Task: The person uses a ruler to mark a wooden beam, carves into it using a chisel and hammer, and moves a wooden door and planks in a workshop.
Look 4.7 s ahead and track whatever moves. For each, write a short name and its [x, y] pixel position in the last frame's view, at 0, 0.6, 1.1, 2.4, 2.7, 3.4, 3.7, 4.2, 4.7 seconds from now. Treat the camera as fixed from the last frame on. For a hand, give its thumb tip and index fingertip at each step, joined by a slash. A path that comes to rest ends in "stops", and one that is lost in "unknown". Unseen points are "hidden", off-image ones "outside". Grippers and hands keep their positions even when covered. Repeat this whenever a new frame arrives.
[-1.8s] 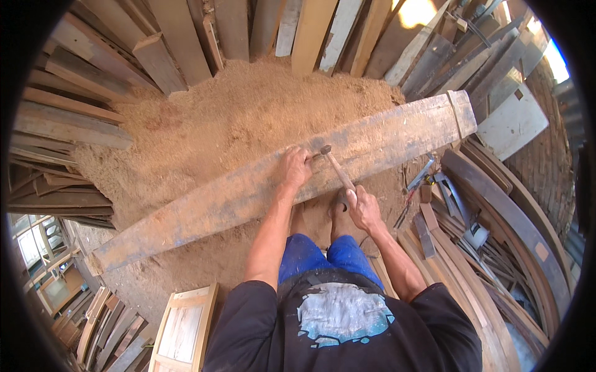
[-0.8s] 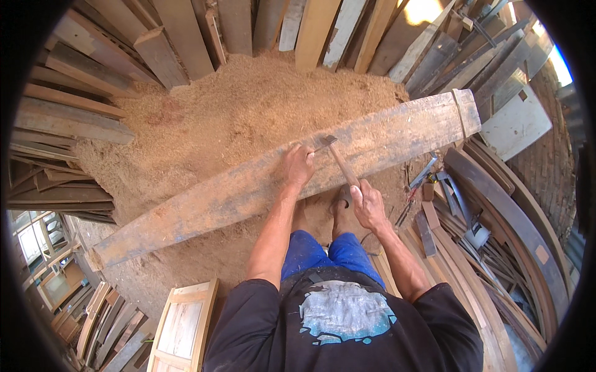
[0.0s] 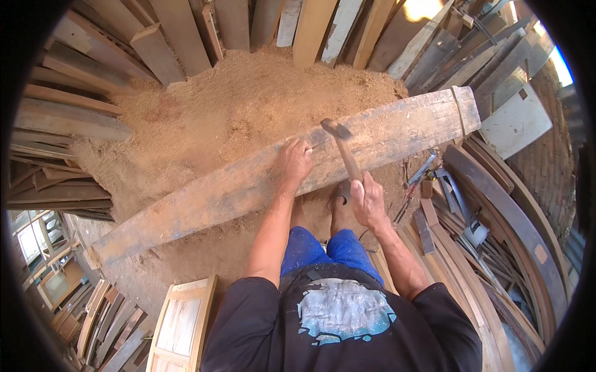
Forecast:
right hand: [352, 183]/[357, 183] [351, 181]/[358, 181] [355, 180]/[361, 184] [351, 184]/[357, 185] [353, 181]/[358, 184] [366, 175]/[365, 184] [357, 182]/[360, 190] [350, 186]/[354, 186] [352, 186]/[355, 185]

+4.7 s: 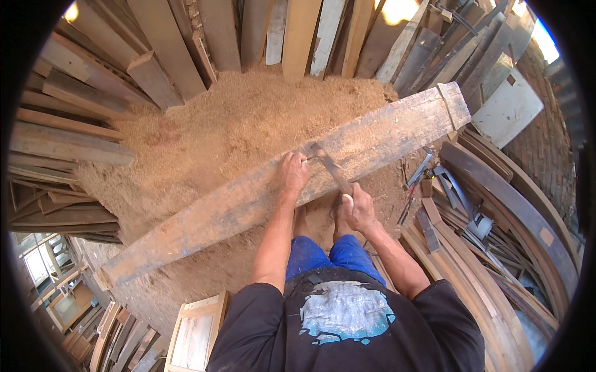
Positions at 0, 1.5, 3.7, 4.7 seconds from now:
hammer with wooden handle: [335, 173] [336, 175] [397, 152] [387, 215]
left hand: [303, 162]/[303, 159] [307, 163]/[306, 161] [381, 174]/[381, 169] [385, 210]/[387, 202]
right hand: [346, 193]/[349, 192] [348, 196]/[354, 195] [394, 280]/[393, 282] [282, 285]/[280, 284]

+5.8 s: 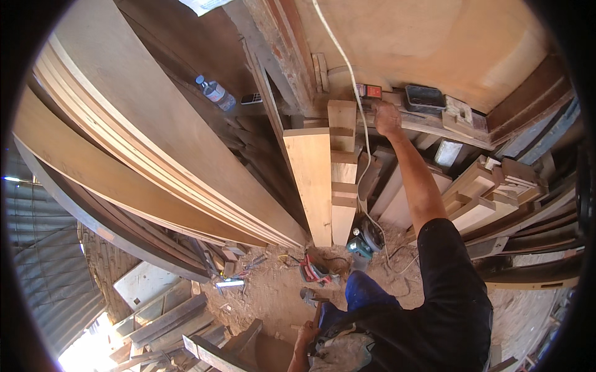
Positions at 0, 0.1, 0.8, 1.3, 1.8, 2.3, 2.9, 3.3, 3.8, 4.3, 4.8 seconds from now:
hammer with wooden handle: [317, 314] [317, 316] [314, 301] [302, 282] [241, 335] [256, 360] [247, 350] [248, 354] hidden hidden hidden
left hand: [320, 329]/[313, 324] [320, 331]/[312, 325] [312, 315]/[307, 313] [298, 317]/[300, 305] [239, 345]/[239, 345] [259, 371]/[257, 371] [242, 363]/[243, 363] [232, 358]/[231, 360] [211, 347]/[208, 353] [208, 342]/[198, 345] [200, 340]/[193, 344]
right hand: [378, 110]/[376, 107] [375, 111]/[372, 105] [369, 217]/[372, 213] [293, 292]/[293, 295] [295, 293]/[301, 291] [310, 283]/[313, 277] [246, 297]/[250, 294] [252, 310]/[259, 308] [236, 278]/[242, 277] [241, 281]/[242, 276] [253, 279]/[251, 272]

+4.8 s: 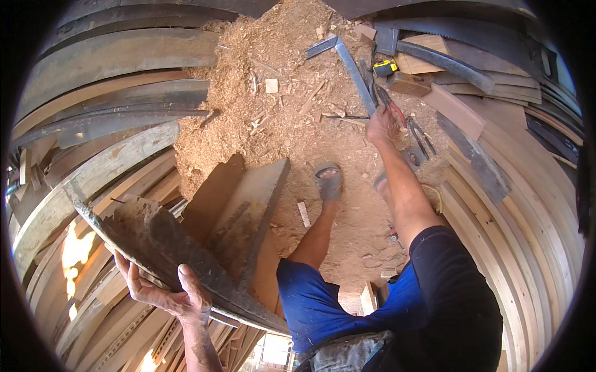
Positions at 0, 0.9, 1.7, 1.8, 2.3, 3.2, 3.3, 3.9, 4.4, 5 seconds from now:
chisel with dark handle: [372, 93] outside outside outside outside outside [338, 369] [302, 345] [308, 330] [314, 322]
left hand: [182, 264]/[129, 260] [241, 306]/[184, 278] outside outside outside [356, 371]/[363, 366] [346, 368]/[353, 363] [360, 310]/[365, 303] [361, 319]/[360, 317] [347, 325]/[348, 322]
right hand: [370, 121]/[382, 109] outside outside outside outside outside/[340, 370] [334, 369]/[331, 367] [303, 347]/[301, 340] [309, 331]/[305, 326] [315, 324]/[312, 319]

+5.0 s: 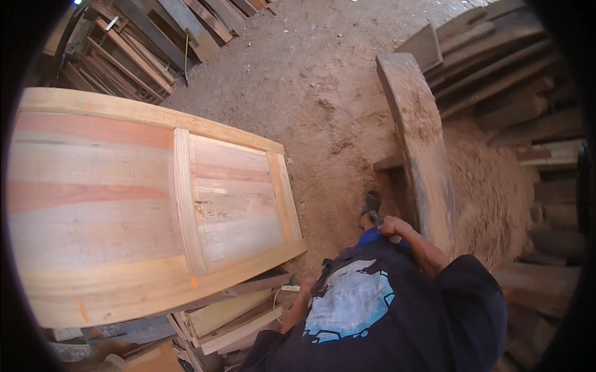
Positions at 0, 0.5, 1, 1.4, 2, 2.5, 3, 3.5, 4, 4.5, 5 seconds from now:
chisel with dark handle: [380, 222] [351, 141] [330, 113] [318, 97] [299, 60] [261, 64] [239, 64] [222, 65] [227, 80] [221, 79] hidden
panelled wooden door: [140, 205] [140, 205] [140, 205] [140, 205] [140, 205] [140, 205] [140, 205] [140, 205] [140, 205] [140, 205] [118, 221]
left hand: [319, 277]/[319, 279] [314, 234]/[315, 238] [227, 134]/[211, 137] [203, 139]/[182, 146] [198, 139]/[178, 151] [198, 139]/[190, 156] [205, 132]/[206, 149] [258, 84]/[263, 91] [233, 88]/[237, 99] [158, 131]/[156, 143] [158, 140]/[152, 152]
right hand: [378, 231]/[384, 228] [351, 147]/[357, 148] [352, 121]/[351, 118] [323, 103]/[322, 102] [304, 68]/[305, 65] [261, 66]/[268, 64] [240, 66]/[244, 64] [228, 64]/[230, 63] [232, 68]/[232, 71] [224, 70]/[225, 73] [229, 76]/[230, 78]

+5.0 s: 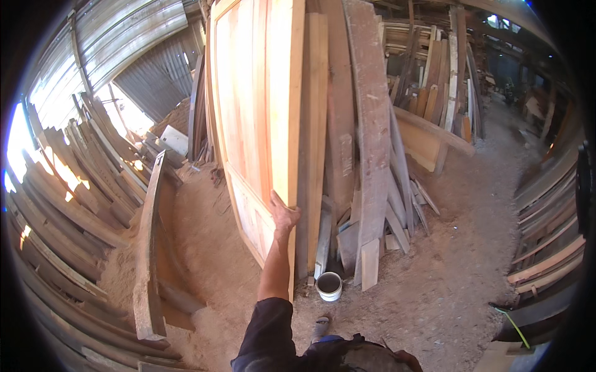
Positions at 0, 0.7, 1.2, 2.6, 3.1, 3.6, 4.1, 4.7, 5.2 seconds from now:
panelled wooden door: [253, 135] [257, 158] [287, 255] stops
short grey wooden plank: [324, 239] [324, 239] [324, 239] [324, 239] [324, 239] [324, 239] [320, 240] [325, 246] [367, 272]
left hand: [296, 207]/[272, 191] [302, 229]/[279, 208] [303, 349]/[301, 347] [311, 290]/[312, 291] [310, 280]/[302, 276] [327, 237]/[316, 230] [324, 235]/[311, 229] [327, 247]/[317, 237] [365, 271]/[370, 260]
right hand: [391, 357]/[392, 356] [358, 355]/[352, 346] [356, 371]/outside [375, 334]/[375, 334] [376, 326]/[376, 327] stops

